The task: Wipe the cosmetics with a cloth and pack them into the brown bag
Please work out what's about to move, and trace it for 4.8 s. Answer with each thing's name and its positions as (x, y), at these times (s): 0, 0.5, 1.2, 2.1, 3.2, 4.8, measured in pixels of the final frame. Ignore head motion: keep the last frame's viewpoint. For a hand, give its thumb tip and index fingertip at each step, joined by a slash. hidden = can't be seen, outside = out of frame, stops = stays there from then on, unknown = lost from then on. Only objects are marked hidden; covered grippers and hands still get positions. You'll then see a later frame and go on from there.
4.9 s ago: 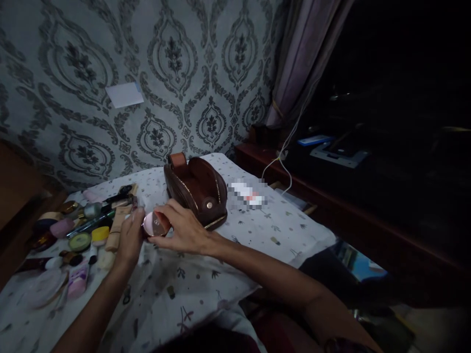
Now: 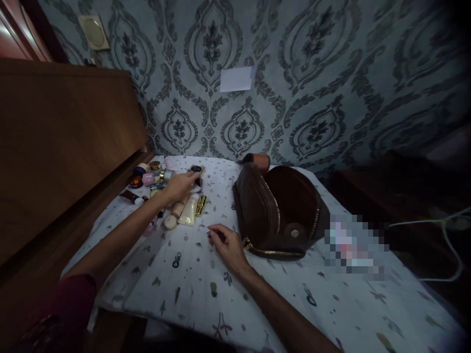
black cosmetic tube: (198, 181) (211, 201) (207, 202) stops
frosted jar with gold lid: (165, 176) (165, 176) (165, 176) (166, 174) (205, 237) (204, 241)
left hand: (194, 185)/(199, 178) (210, 210)/(215, 210) (163, 176)/(170, 168) (167, 183)/(168, 172) unknown
right hand: (211, 232)/(206, 230) (218, 227)/(218, 214) (208, 215)/(202, 203) (213, 220)/(209, 209) (200, 245)/(207, 223) (200, 245)/(202, 222)

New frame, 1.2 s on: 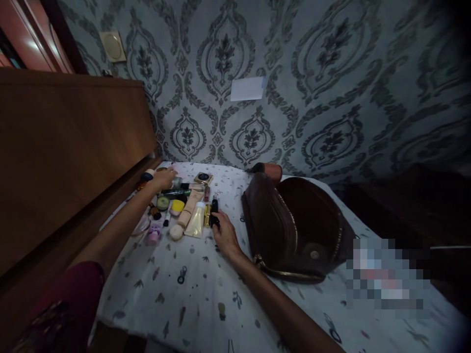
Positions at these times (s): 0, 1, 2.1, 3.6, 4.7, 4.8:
small white cloth: hidden hidden hidden (200, 245) (219, 253) (218, 250)
frosted jar with gold lid: (176, 182) (173, 183) (215, 255) (214, 260) hidden hidden
right hand: (215, 226)/(209, 213) (222, 233)/(217, 221) (207, 260)/(215, 236) (207, 261)/(210, 235) stops

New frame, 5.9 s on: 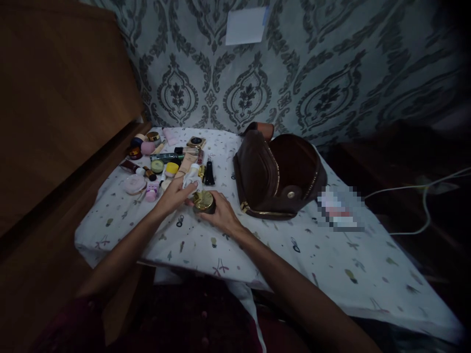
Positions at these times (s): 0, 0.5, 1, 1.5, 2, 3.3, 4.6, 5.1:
small white cloth: (191, 182) (191, 193) (186, 201) (187, 202) (193, 214) (186, 211) (183, 209) (189, 214)
left hand: (200, 183)/(198, 186) (194, 195)/(195, 198) (191, 205)/(193, 201) (191, 206)/(193, 202) (188, 223)/(196, 211) (201, 215)/(199, 209) (188, 199)/(185, 204) (199, 209)/(194, 202)
right hand: (199, 213)/(203, 196) (198, 213)/(201, 193) (197, 213)/(202, 194) (203, 215)/(201, 192) (202, 214)/(203, 199) (212, 204)/(204, 191) (209, 207)/(204, 191) (218, 205)/(212, 183)

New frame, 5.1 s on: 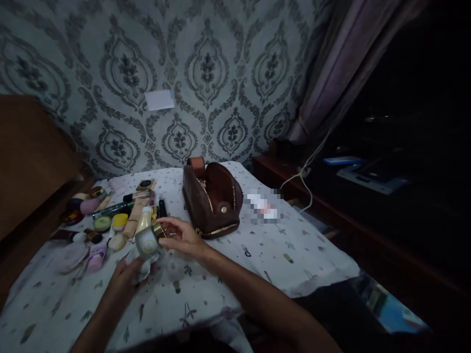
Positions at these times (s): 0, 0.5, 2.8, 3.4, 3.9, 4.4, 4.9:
small white cloth: (141, 265) (157, 243) hidden hidden hidden hidden (140, 238)
frosted jar with gold lid: (149, 239) (167, 215) hidden hidden hidden hidden hidden
frosted jar with gold lid: (96, 192) (96, 192) (96, 192) (96, 192) (96, 192) (95, 187) (154, 239)
left hand: (149, 255)/(147, 248) (169, 231)/(162, 212) (166, 227)/(175, 212) (64, 233)/(66, 237) (96, 189)/(92, 184) (103, 182)/(100, 180) (150, 246)/(152, 227)
right hand: (159, 244)/(155, 223) (163, 226)/(167, 197) unknown

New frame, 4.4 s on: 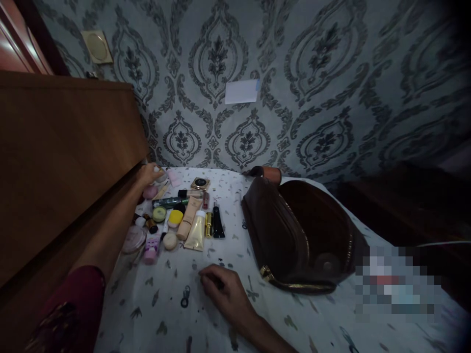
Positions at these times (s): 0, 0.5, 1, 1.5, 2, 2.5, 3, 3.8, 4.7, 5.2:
small white cloth: hidden (199, 259) (193, 263) (213, 262) (201, 273) (198, 277) (196, 281) (216, 272) (189, 273) (189, 278)
frosted jar with gold lid: (157, 176) (211, 264) (206, 270) (214, 278) (210, 269) (209, 270) (209, 270) (214, 280) (208, 267) (210, 271)
left hand: (165, 173)/(161, 170) (210, 277)/(213, 248) (196, 246)/(197, 239) (219, 263)/(218, 256) (200, 267)/(201, 249) (210, 258)/(214, 252) (195, 282)/(195, 281) (212, 274)/(214, 263) (196, 271)/(197, 257) (190, 270)/(201, 262)
right hand: (204, 279)/(197, 281) (200, 287)/(207, 249) (201, 289)/(205, 257) (215, 271)/(210, 260) (198, 290)/(206, 251) (199, 286)/(206, 261) (200, 289)/(204, 261) (202, 285)/(206, 271) (199, 287)/(208, 255) (203, 292)/(208, 262)

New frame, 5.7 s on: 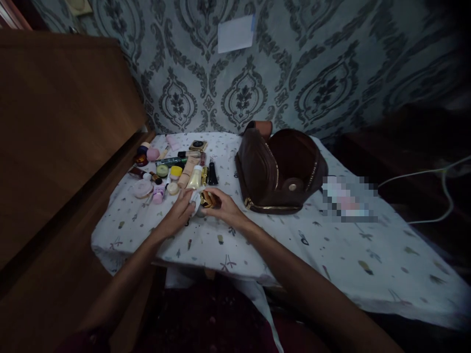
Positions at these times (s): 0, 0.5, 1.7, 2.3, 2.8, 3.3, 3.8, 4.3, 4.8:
small white cloth: (195, 200) (188, 207) (202, 203) (193, 201) (202, 206) (194, 200) (201, 208) (194, 199) (200, 200)
frosted jar with gold lid: (205, 200) (202, 203) (210, 201) (206, 207) (212, 206) (205, 209) stops
left hand: (194, 201)/(200, 193) (183, 201)/(193, 200) (196, 214)/(205, 209) (196, 200)/(199, 201) (201, 206)/(206, 202) (196, 201)/(199, 203) (199, 208)/(204, 204) (196, 198)/(198, 198) (202, 199)/(204, 200)
right hand: (201, 211)/(201, 192) (202, 212)/(205, 193) (205, 212)/(207, 194) (209, 219)/(203, 193) (208, 215)/(204, 194) (203, 222)/(202, 197) (206, 222)/(203, 195) (204, 220)/(206, 199) (209, 223)/(207, 199)

